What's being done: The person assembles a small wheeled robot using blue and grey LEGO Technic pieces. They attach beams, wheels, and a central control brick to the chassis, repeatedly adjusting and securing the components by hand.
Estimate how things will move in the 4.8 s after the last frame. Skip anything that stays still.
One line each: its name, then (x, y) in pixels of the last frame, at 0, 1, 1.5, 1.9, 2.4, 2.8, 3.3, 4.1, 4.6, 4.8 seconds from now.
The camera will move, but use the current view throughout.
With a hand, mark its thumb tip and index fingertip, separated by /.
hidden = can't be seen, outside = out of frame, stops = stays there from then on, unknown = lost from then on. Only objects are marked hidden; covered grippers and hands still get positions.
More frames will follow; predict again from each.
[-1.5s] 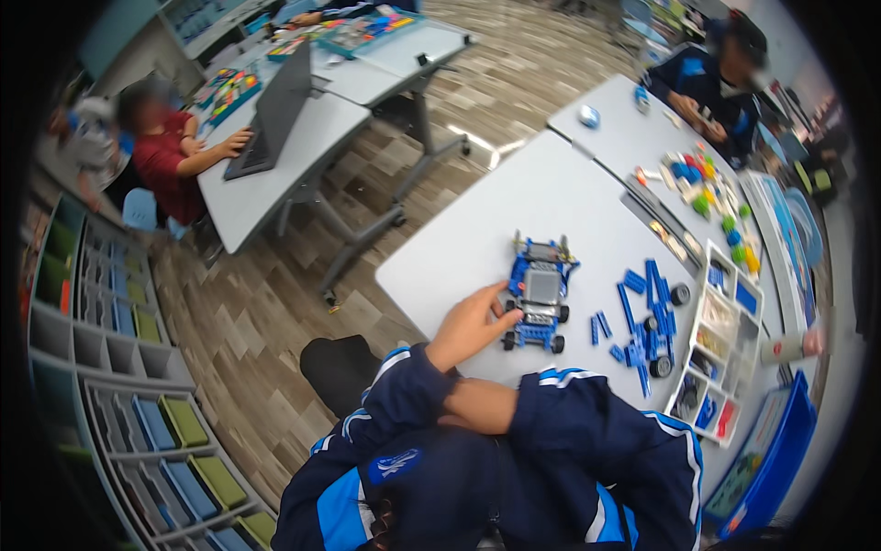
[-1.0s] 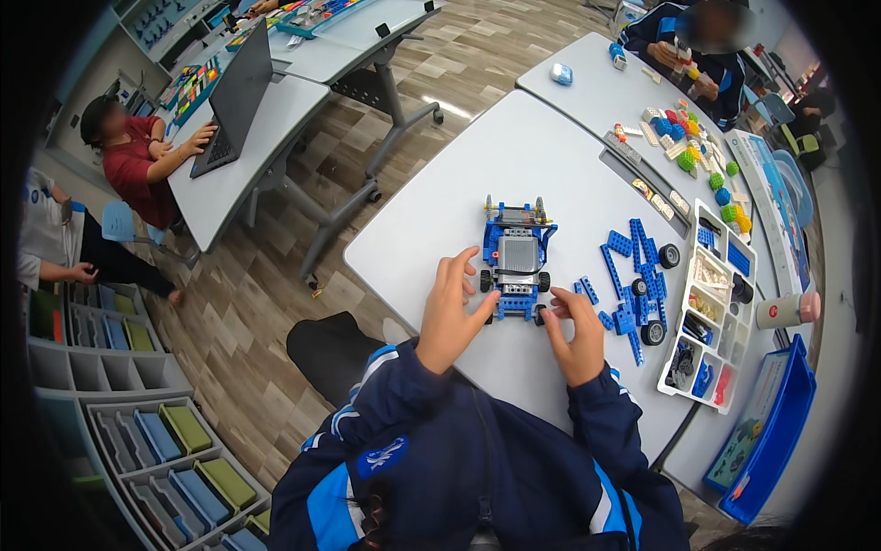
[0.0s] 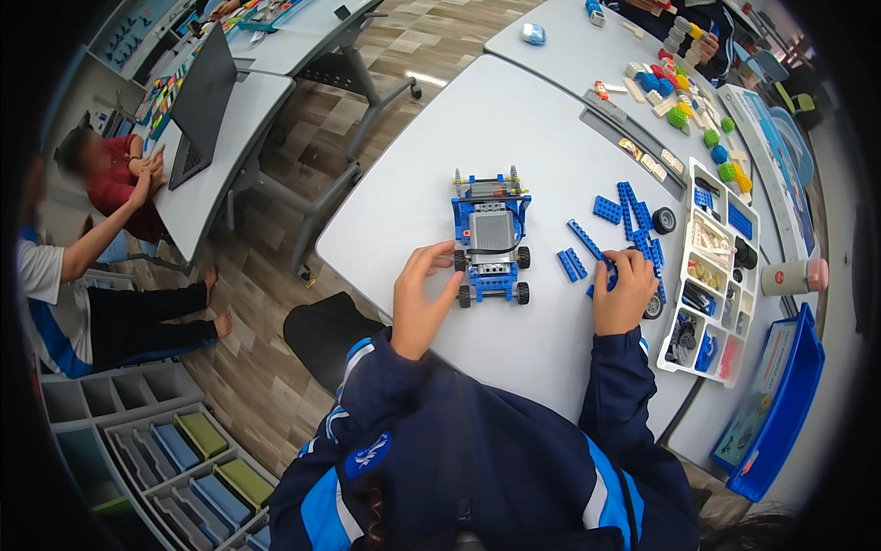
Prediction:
long blue Technic beam: (589, 244) (503, 219) (482, 231) (463, 250) (459, 240) (462, 235) (438, 235) (483, 241) (474, 240) (472, 242)
left hand: (461, 277)/(454, 245) (460, 236)/(460, 221) (462, 239)/(447, 214) (454, 233)/(439, 207) (459, 225)/(452, 197) (464, 222)/(458, 194) (432, 226)/(423, 192) (457, 225)/(457, 198) stops
right hand: (602, 265)/(608, 253) (544, 230)/(544, 215) (518, 253)/(522, 239) (482, 289)/(490, 267) (493, 213)/(486, 190) (478, 207)/(475, 191) (494, 227)/(486, 202) (481, 259)/(492, 242) (471, 261)/(480, 233) (469, 262)/(479, 233)

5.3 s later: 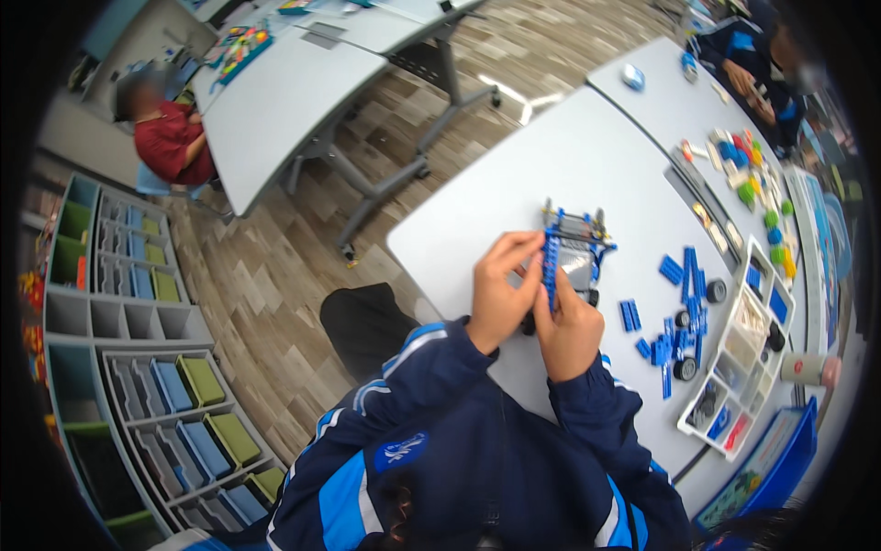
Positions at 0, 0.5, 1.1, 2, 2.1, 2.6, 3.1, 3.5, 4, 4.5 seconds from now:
long blue Technic beam: (551, 269) (550, 263) (533, 250) (511, 241) (508, 245) (513, 254) (515, 254) stops
left hand: (536, 257)/(543, 234) (536, 255)/(543, 229) (522, 228)/(533, 215) (493, 225)/(497, 215) (492, 227)/(497, 216) (496, 229)/(502, 220) (502, 232)/(510, 222) stops
right hand: (541, 290)/(556, 263) (535, 282)/(554, 258) (522, 280)/(540, 254) (510, 272)/(520, 238) (507, 275)/(519, 238) (507, 277)/(516, 240) (508, 282)/(520, 247) (510, 281)/(522, 249) (510, 286)/(524, 247) (512, 287)/(525, 237)

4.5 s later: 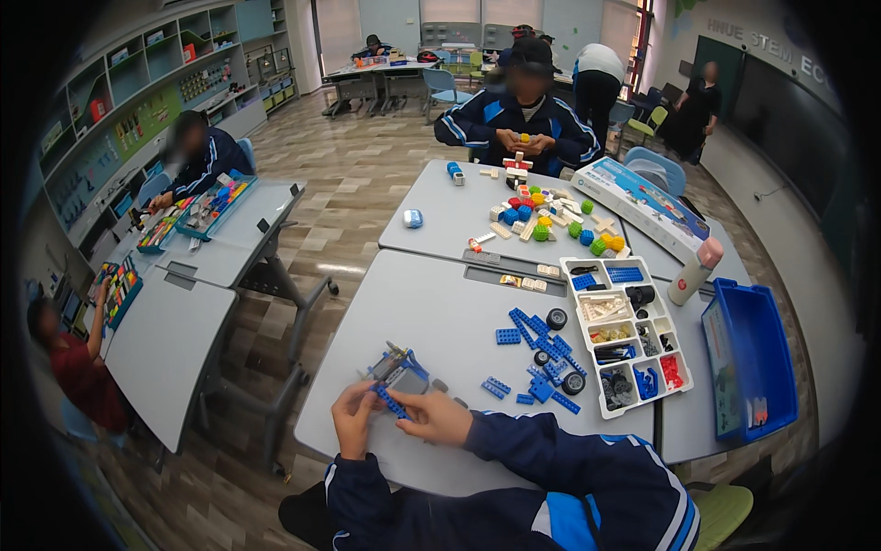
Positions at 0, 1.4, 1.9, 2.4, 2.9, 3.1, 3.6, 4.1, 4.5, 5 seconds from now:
long blue Technic beam: (391, 402) (398, 413) (399, 413) (403, 416) (400, 412) (404, 409) (400, 409) stops
left hand: (373, 393)/(373, 383) (374, 403)/(375, 385) (374, 402)/(382, 387) (375, 403)/(384, 393) (374, 401)/(382, 390) (382, 399)/(391, 387) (387, 396)/(386, 384) (375, 393)/(372, 377) (370, 425)/(351, 404) (365, 419)/(354, 402)
right hand: (398, 424)/(384, 386) (410, 434)/(400, 410) (416, 435)/(402, 409) (431, 430)/(414, 411) (499, 347)/(499, 326) (506, 349)/(501, 329) (506, 351)/(508, 331) (563, 357)/(562, 348) (531, 349)/(534, 337) (529, 347)/(528, 338)

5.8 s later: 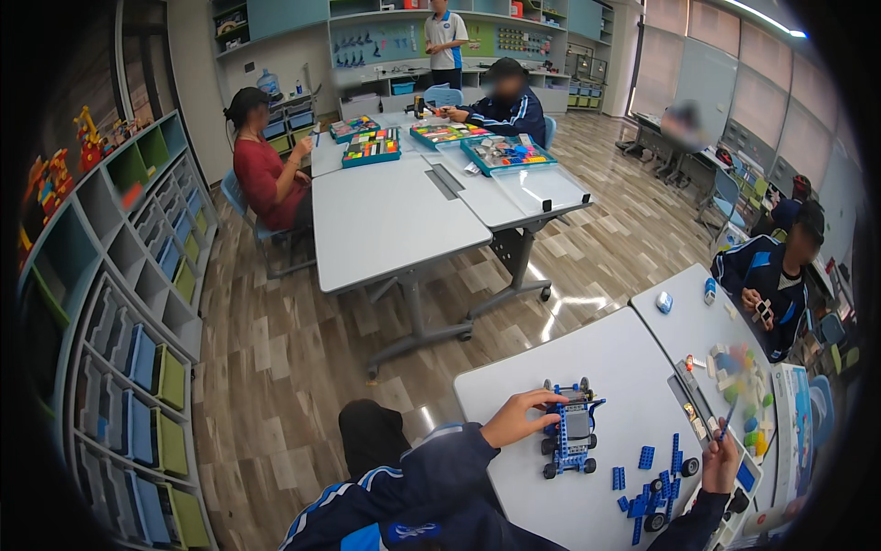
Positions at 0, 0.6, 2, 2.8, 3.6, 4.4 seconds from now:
blue and grey wheeled LEGO robot: (574, 426) (569, 442) stops
long blue Technic beam: (563, 428) (569, 442) (566, 445) (565, 447) (561, 449) (556, 448)
long blue Technic beam: (727, 419) (663, 423) (569, 463) (559, 470) (552, 474) (548, 472)
left hand: (558, 418)/(566, 400) (562, 433)/(565, 419) (551, 436)/(566, 423) (551, 436)/(568, 425) (549, 437)/(562, 430) (544, 436)/(555, 431)
right hand: (722, 435)/(724, 420) (673, 438)/(662, 430) (567, 464)/(581, 464) (557, 464)/(571, 468) (556, 466)/(570, 471) (552, 464)/(563, 466)

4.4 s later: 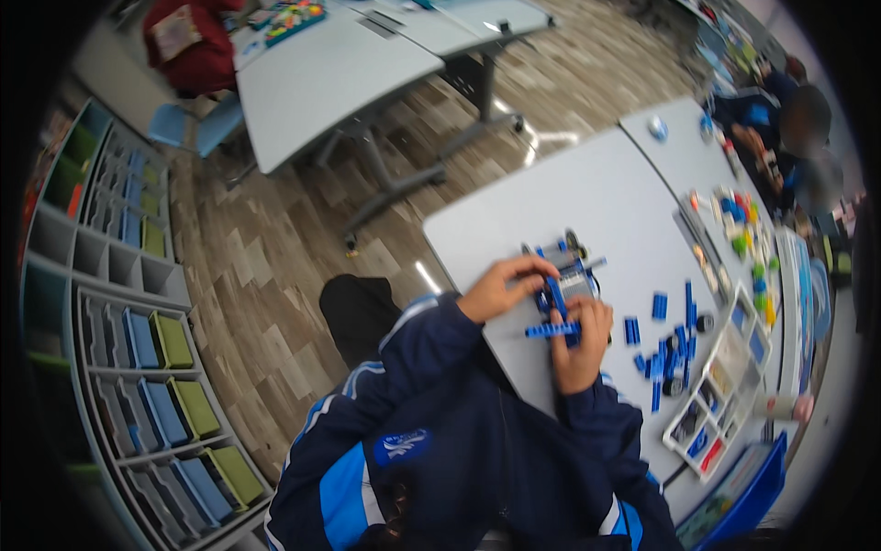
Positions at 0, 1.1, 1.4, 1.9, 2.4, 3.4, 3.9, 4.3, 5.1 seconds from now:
blue and grey wheeled LEGO robot: (570, 285) (562, 293) (557, 293) (549, 296) (547, 297) (546, 289) (553, 298) (560, 305) (550, 315)
long blue Technic beam: (557, 298) (549, 309) (535, 308) (528, 315) (527, 316) hidden hidden hidden (514, 315)
long blue Technic beam: (552, 331) (542, 351) (531, 358) (536, 376) (541, 378) hidden hidden hidden (509, 365)
left hand: (541, 283)/(553, 276) (519, 298)/(537, 280) (510, 297)/(523, 281) (500, 301)/(510, 287) (498, 300)/(506, 285) (538, 286)/(549, 275) (552, 294)/(558, 282) (550, 295)/(552, 283) (502, 317)/(510, 304)
right hand: (555, 318)/(568, 320) (548, 325)/(561, 326) (540, 328)/(554, 329) (537, 334)/(551, 336) (537, 335)/(554, 339) (499, 288)/(505, 288) (492, 278)/(502, 277) (503, 278)/(506, 280) (518, 334)/(523, 329)

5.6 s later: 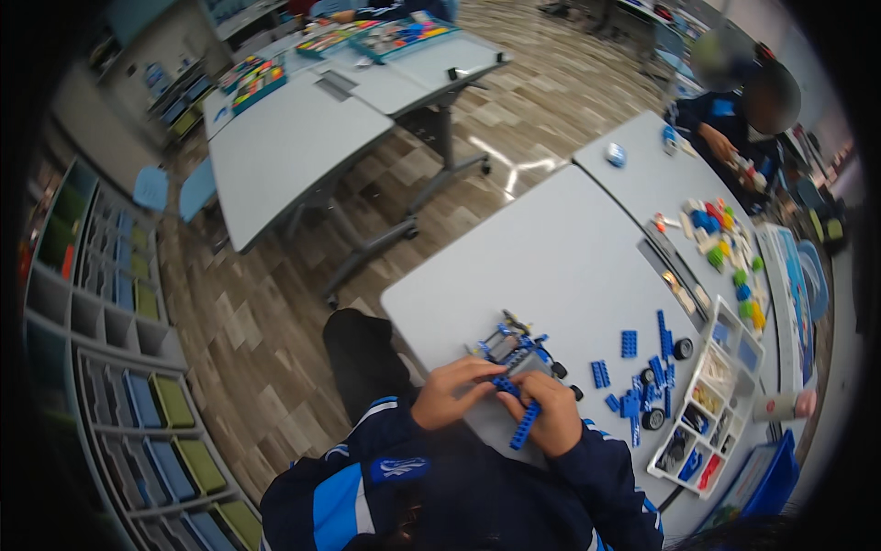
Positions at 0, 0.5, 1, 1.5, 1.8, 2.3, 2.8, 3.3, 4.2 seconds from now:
long blue Technic beam: (524, 426) (532, 429) (535, 421) (533, 417) (529, 430) (523, 436) (533, 420) (540, 417) (519, 419)
left hand: (489, 385)/(501, 366) (491, 386)/(503, 369) (492, 386)/(501, 368) (488, 382)/(497, 370) (489, 382)/(495, 372) (490, 383)/(496, 373) (491, 388)/(497, 376) (437, 309)/(437, 270) (486, 402)/(507, 372)
right hand: (505, 395)/(530, 404) (510, 394)/(533, 403) (508, 396)/(518, 394) (509, 396)/(522, 393) (511, 399)/(514, 393) (510, 398)/(523, 401) (510, 392)/(533, 402) (512, 389)/(535, 403) (503, 392)/(521, 398)

